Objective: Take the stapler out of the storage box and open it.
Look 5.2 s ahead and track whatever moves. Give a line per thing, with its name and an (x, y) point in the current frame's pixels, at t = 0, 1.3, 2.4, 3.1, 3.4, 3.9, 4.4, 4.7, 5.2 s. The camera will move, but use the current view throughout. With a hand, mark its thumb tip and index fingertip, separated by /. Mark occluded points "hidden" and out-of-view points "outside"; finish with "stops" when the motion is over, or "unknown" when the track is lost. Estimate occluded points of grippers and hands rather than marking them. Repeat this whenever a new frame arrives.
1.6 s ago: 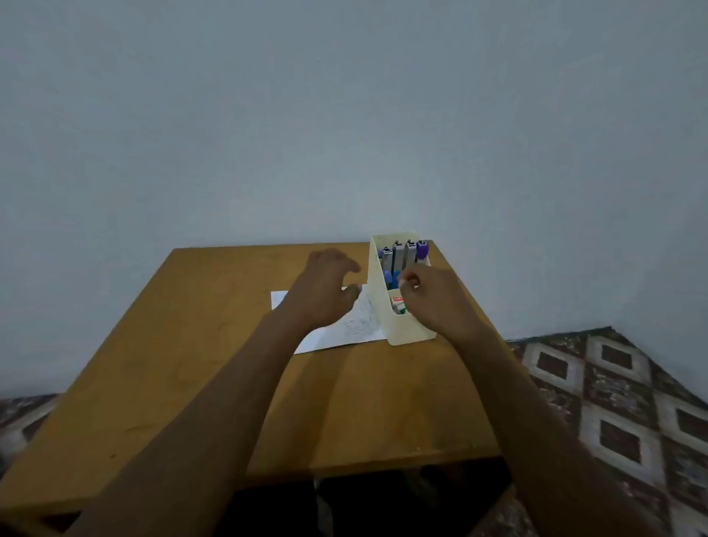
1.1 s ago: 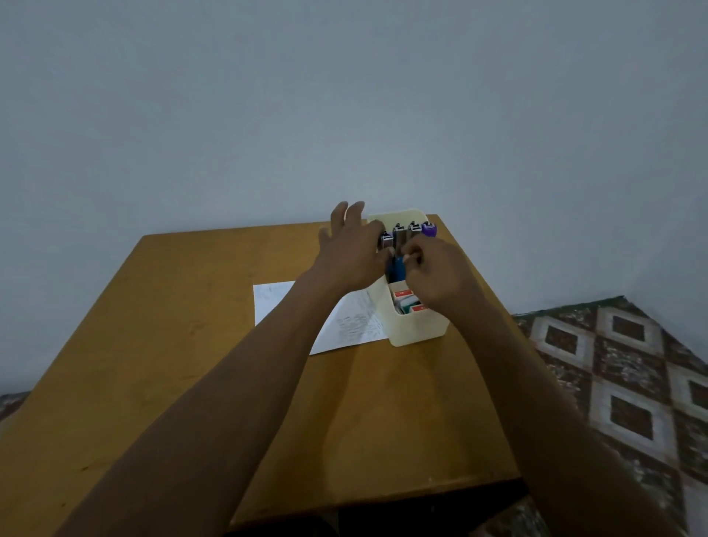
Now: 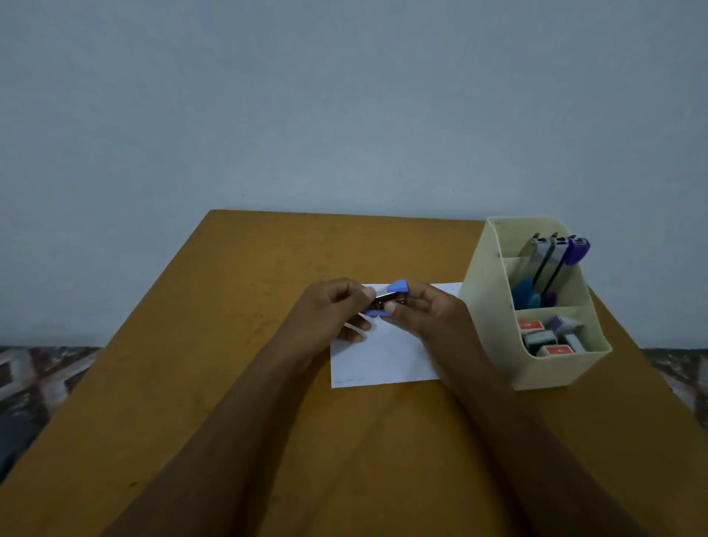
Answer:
small blue and silver stapler: (386, 299) (381, 296) (384, 298) (389, 300) (385, 302) (385, 307) (383, 302) (379, 307) (372, 313)
left hand: (372, 287)/(377, 303) (386, 296)/(392, 287) (377, 291)/(378, 278) (397, 297)/(388, 290) (350, 301)/(362, 284) (364, 315)/(384, 305) (375, 301)/(372, 308) (374, 306)/(371, 308) (364, 296)/(366, 299)
right hand: (389, 306)/(387, 286) (396, 295)/(393, 293) (403, 299)/(404, 286) (401, 303)/(403, 286) (410, 301)/(415, 284) (403, 301)/(407, 280) (405, 301)/(411, 290) (402, 315)/(401, 303) (395, 327)/(400, 326)

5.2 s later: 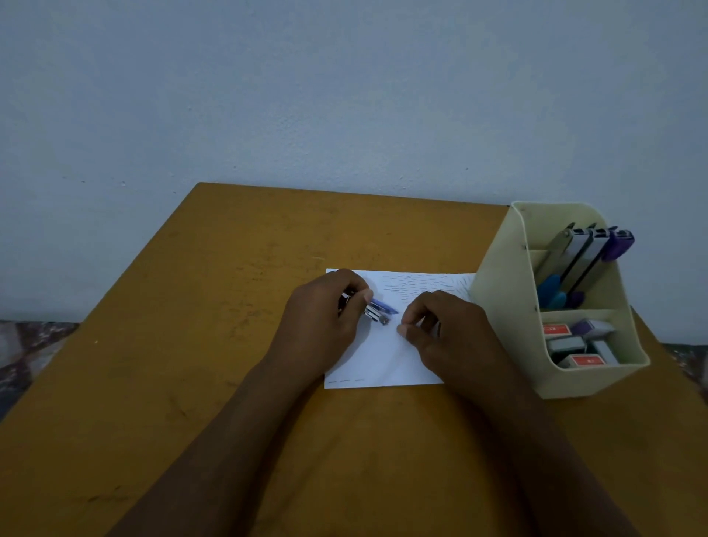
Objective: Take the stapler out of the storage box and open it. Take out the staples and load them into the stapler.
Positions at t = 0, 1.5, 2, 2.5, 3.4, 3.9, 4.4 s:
small blue and silver stapler: (373, 308) (359, 331) stops
small white staple box with red label: (583, 361) (583, 361) (583, 361) (583, 361) hidden hidden (571, 343)
left hand: (365, 288)/(367, 291) (595, 328)/(602, 333) outside outside outside (537, 295)/(550, 306) (492, 292)/(501, 302)
right hand: (398, 323)/(404, 323) (658, 370)/(654, 366) outside outside outside (601, 351)/(586, 349) (559, 337)/(589, 324)

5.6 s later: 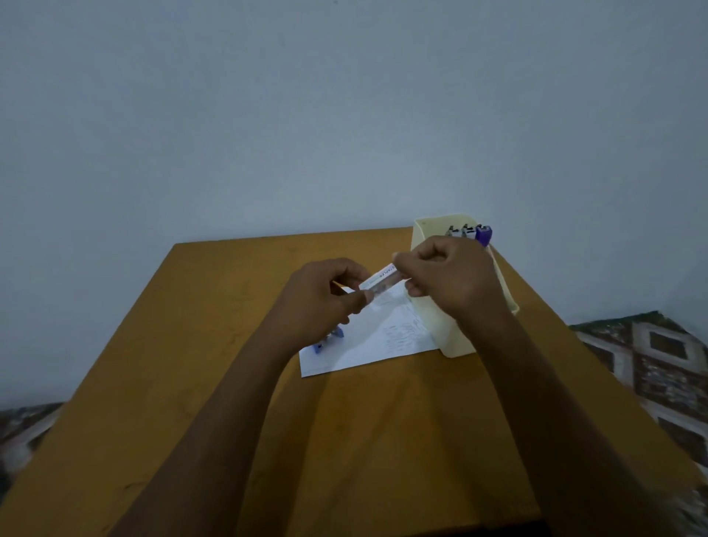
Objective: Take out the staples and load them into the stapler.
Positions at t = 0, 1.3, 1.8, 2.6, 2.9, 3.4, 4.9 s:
small white staple box with red label: (383, 280) (337, 285) (346, 288) (349, 289) (349, 290) (351, 294) (353, 295)
left hand: (371, 291)/(375, 278) (328, 295)/(328, 271) (326, 292)/(331, 274) (321, 298)/(334, 282) (324, 301)/(330, 285) (319, 296)/(319, 284) (336, 326)/(332, 295)
right hand: (396, 251)/(404, 264) (354, 281)/(351, 287) (352, 283)/(352, 274) (356, 287)/(353, 282) (356, 287)/(353, 283) (359, 290)/(362, 284) (362, 300)/(363, 297)

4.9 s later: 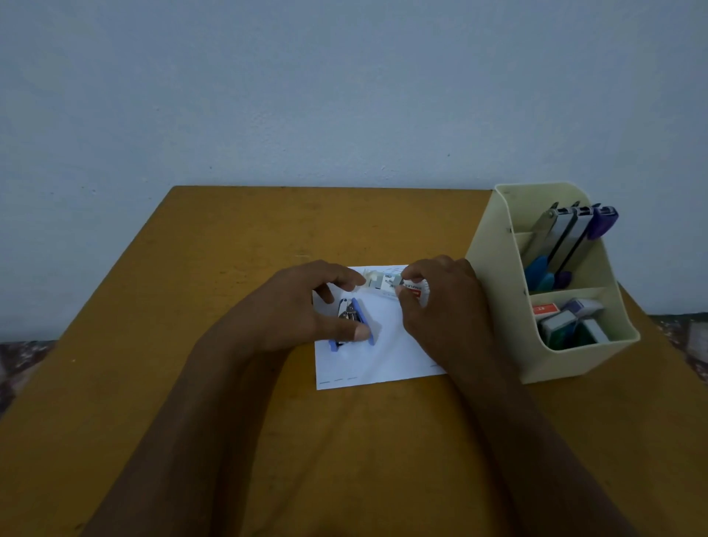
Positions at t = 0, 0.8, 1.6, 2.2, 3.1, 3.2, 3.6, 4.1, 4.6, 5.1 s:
small blue and silver stapler: (350, 318) (347, 304) (363, 286) (356, 270) (355, 287) (351, 286) (344, 293) (351, 300) stops
silver staple strip: hidden hidden hidden hidden hidden hidden hidden (396, 284) (369, 299) (374, 303)
left hand: (370, 328)/(366, 279) (353, 317)/(349, 284) (360, 268)/(370, 282) (313, 256)/(340, 249) (361, 300)/(364, 275) (356, 299)/(358, 277) (350, 304)/(355, 285) (356, 312)/(362, 293) (355, 315)/(362, 296) (356, 316)/(363, 299)
right hand: (402, 286)/(404, 281) (355, 321)/(356, 294) (387, 283)/(377, 291) (400, 275)/(383, 274) (397, 282)/(379, 287) (405, 275)/(394, 278) (404, 291)/(406, 270) (403, 283)/(398, 277) (375, 304)/(371, 288) (372, 311)/(371, 286)

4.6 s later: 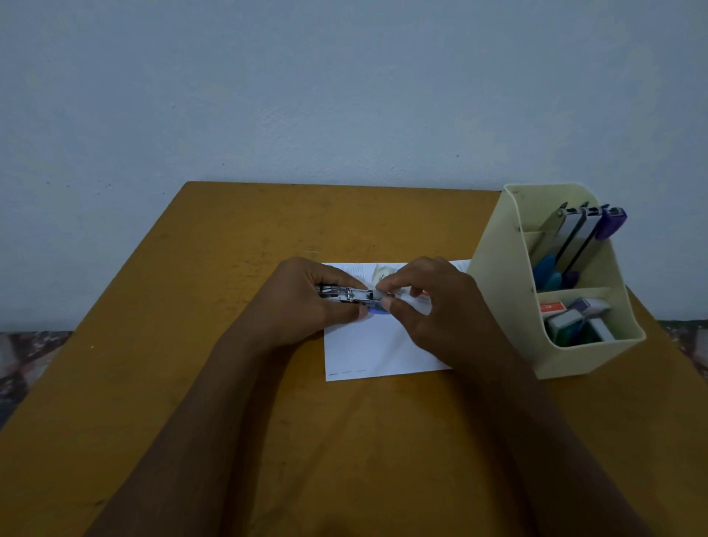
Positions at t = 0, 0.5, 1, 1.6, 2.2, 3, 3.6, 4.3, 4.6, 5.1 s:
small blue and silver stapler: (356, 296) (359, 297) (357, 295) (356, 292) (355, 287) (378, 280) (358, 277) (359, 285) stops
silver staple strip: (378, 295) (384, 298) (384, 296) (378, 291) (376, 287) (386, 285) (393, 283) stops
left hand: (365, 309)/(371, 291) (366, 310)/(372, 295) (363, 310)/(369, 291) (361, 303)/(368, 285) (359, 296)/(366, 274) (380, 294)/(388, 262) (355, 281)/(362, 262) (356, 288)/(361, 268) stops
right hand: (384, 299)/(380, 284) (381, 306)/(381, 281) (385, 304)/(389, 288) (384, 297)/(387, 284) (392, 286)/(398, 282) (403, 270)/(395, 267) (395, 286)/(405, 266) (400, 287)/(397, 272) (404, 278)/(398, 269) (403, 277)/(397, 269)

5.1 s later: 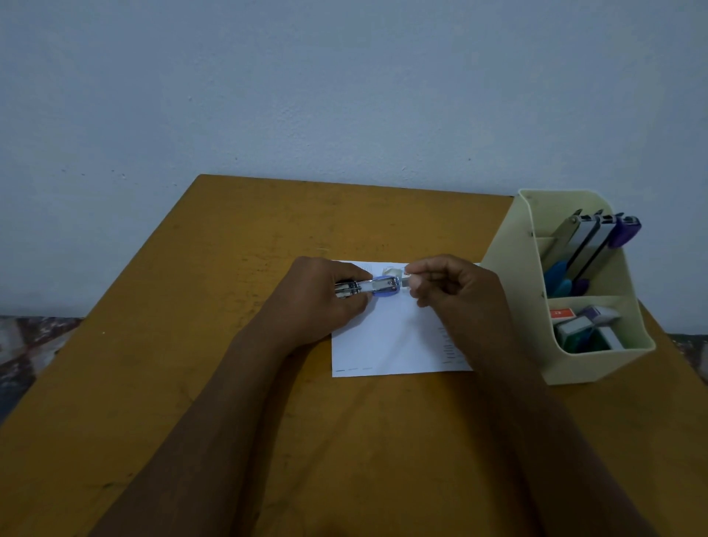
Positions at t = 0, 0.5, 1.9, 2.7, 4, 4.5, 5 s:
small blue and silver stapler: (370, 287) (372, 294) (367, 293) (368, 295) (370, 304) stops
silver staple strip: (406, 281) (409, 279) (405, 307) (406, 297) (389, 304) stops
left hand: (363, 290)/(371, 271) (368, 300)/(376, 284) (363, 296)/(369, 277) (366, 300)/(372, 282) (373, 312)/(383, 299) stops
right hand: (412, 278)/(407, 269) (411, 283)/(404, 270) (407, 309)/(405, 306) (410, 302)/(408, 292) (394, 308)/(390, 296) (398, 308)/(393, 300) (394, 304)/(390, 292)

